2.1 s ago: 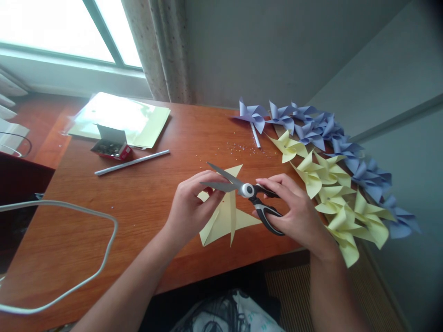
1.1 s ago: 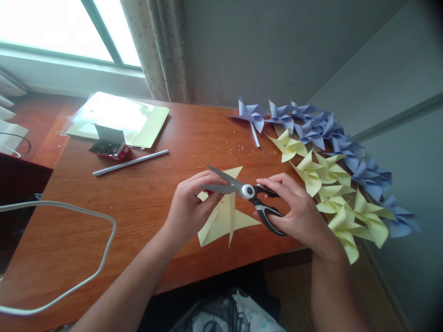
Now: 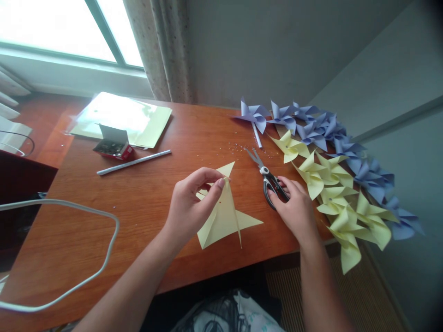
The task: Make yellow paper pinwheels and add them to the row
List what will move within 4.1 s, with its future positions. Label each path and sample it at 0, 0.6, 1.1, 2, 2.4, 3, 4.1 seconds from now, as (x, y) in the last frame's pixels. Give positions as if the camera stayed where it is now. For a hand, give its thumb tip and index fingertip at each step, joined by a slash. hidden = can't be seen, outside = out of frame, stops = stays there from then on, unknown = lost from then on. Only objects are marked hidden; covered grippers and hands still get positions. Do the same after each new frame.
yellow paper square with diagonal cuts: (223, 211) (216, 217) (212, 215) (219, 221) (221, 220) (221, 220) (230, 198)
left hand: (227, 182)/(225, 185) (229, 185)/(224, 188) (231, 186)/(225, 189) (236, 191)/(233, 194) (235, 193)/(233, 192) (236, 191)/(231, 196) (203, 162)/(202, 158)
right hand: (270, 190)/(275, 178) (276, 190)/(280, 178) (237, 196)/(234, 188) (236, 190)/(234, 194) (238, 188)/(236, 191) (237, 192)/(238, 198) (271, 178)/(267, 183)

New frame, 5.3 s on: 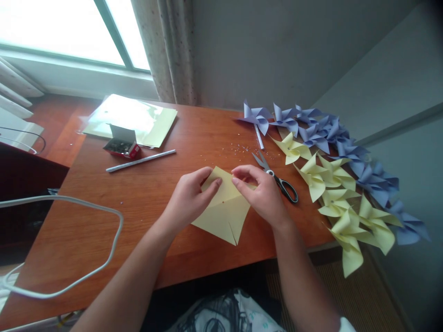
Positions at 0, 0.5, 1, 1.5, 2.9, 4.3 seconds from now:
yellow paper square with diagonal cuts: (224, 203) (221, 204) (216, 211) stops
left hand: (223, 181)/(213, 191) (219, 175)/(219, 172) (227, 184)/(228, 187) (231, 184)/(229, 187) stops

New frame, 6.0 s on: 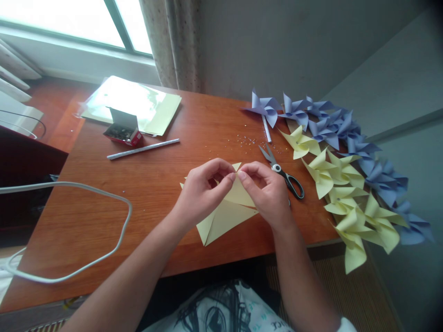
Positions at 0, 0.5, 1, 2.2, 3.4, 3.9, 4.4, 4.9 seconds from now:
left hand: (237, 177)/(235, 180) (236, 177)/(234, 180) (232, 176)/(234, 179) (233, 175)/(234, 176) (228, 173)/(230, 175) (231, 173)/(232, 176) stops
right hand: (240, 174)/(238, 177) (239, 177)/(237, 178) (241, 176)/(237, 179) (239, 174)/(234, 175) (236, 172)/(230, 169) (241, 180)/(229, 169) (243, 181)/(232, 170) (241, 184)/(231, 170)

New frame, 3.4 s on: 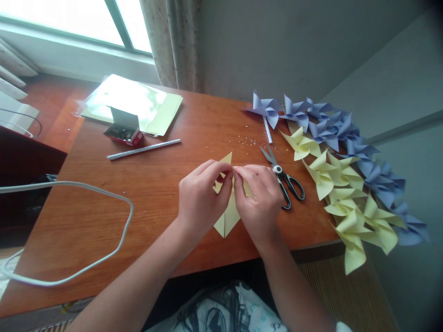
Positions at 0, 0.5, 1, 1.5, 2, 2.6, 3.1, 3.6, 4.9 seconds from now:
black and white scissors: (279, 172) (279, 172) (279, 172) (279, 172) (279, 172) (279, 172) (279, 172) (279, 172) (265, 186)
left hand: (230, 174)/(232, 177) (234, 174)/(235, 178) (232, 175)/(235, 177) (235, 174)/(236, 178) (235, 175)/(236, 177) (235, 176)/(237, 179) (238, 177)/(241, 180) stops
right hand: (239, 174)/(233, 170) (244, 182)/(233, 170) (246, 182)/(235, 171) (244, 185)/(234, 171) (243, 186)/(234, 171) (246, 179)/(239, 175) (244, 175)/(243, 178) (244, 176)/(243, 179) (261, 208)/(268, 174)

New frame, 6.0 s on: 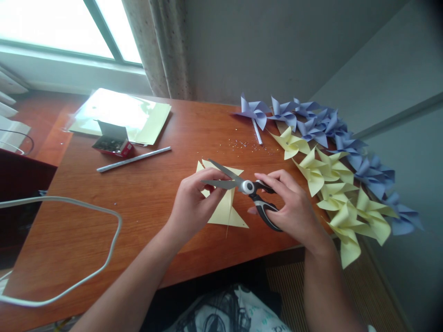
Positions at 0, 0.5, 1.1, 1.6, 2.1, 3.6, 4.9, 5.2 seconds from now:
black and white scissors: (249, 188) (249, 188) (258, 181) (265, 159) (277, 176) (275, 178) stops
yellow paper square with diagonal cuts: (224, 200) (223, 200) (223, 201) (220, 205) (215, 210) stops
left hand: (230, 184)/(233, 184) (229, 185)/(234, 184) (231, 183)/(232, 184) (231, 181)/(228, 184) (230, 183)/(226, 187) (229, 181)/(224, 186) (231, 185)/(229, 184) (233, 184)/(227, 188)
right hand: (249, 209)/(253, 175) (250, 209)/(253, 176) (252, 199)/(258, 173) (272, 169)/(255, 170) (269, 189)/(280, 178) (277, 190)/(282, 186) (236, 192)/(233, 196) (236, 193)/(233, 196)

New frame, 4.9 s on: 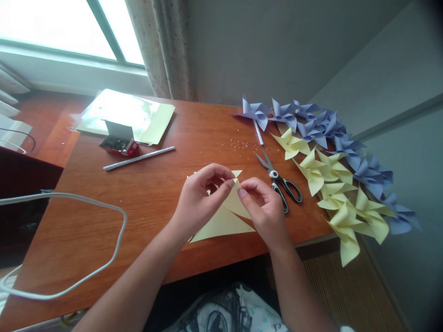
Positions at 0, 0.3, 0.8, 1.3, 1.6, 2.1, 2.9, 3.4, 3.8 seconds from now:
yellow paper square with diagonal cuts: (221, 209) (221, 208) (222, 208) (223, 210) (228, 197) (231, 189) (220, 187) (219, 187) (218, 200)
left hand: (235, 183)/(232, 182) (237, 181)/(231, 185) (240, 183)/(233, 188) (241, 185)/(235, 192) (229, 175)/(225, 178) (219, 165)/(212, 157) (210, 160)/(206, 170) (203, 157)/(202, 165) (221, 172)/(220, 175)
right hand: (239, 190)/(237, 194) (239, 191)/(237, 194) (241, 182)/(239, 188) (240, 185)/(239, 191) (257, 177)/(255, 182) (269, 177)/(265, 182) (259, 186)/(255, 189) (261, 195)/(232, 191) (273, 186)/(258, 183)

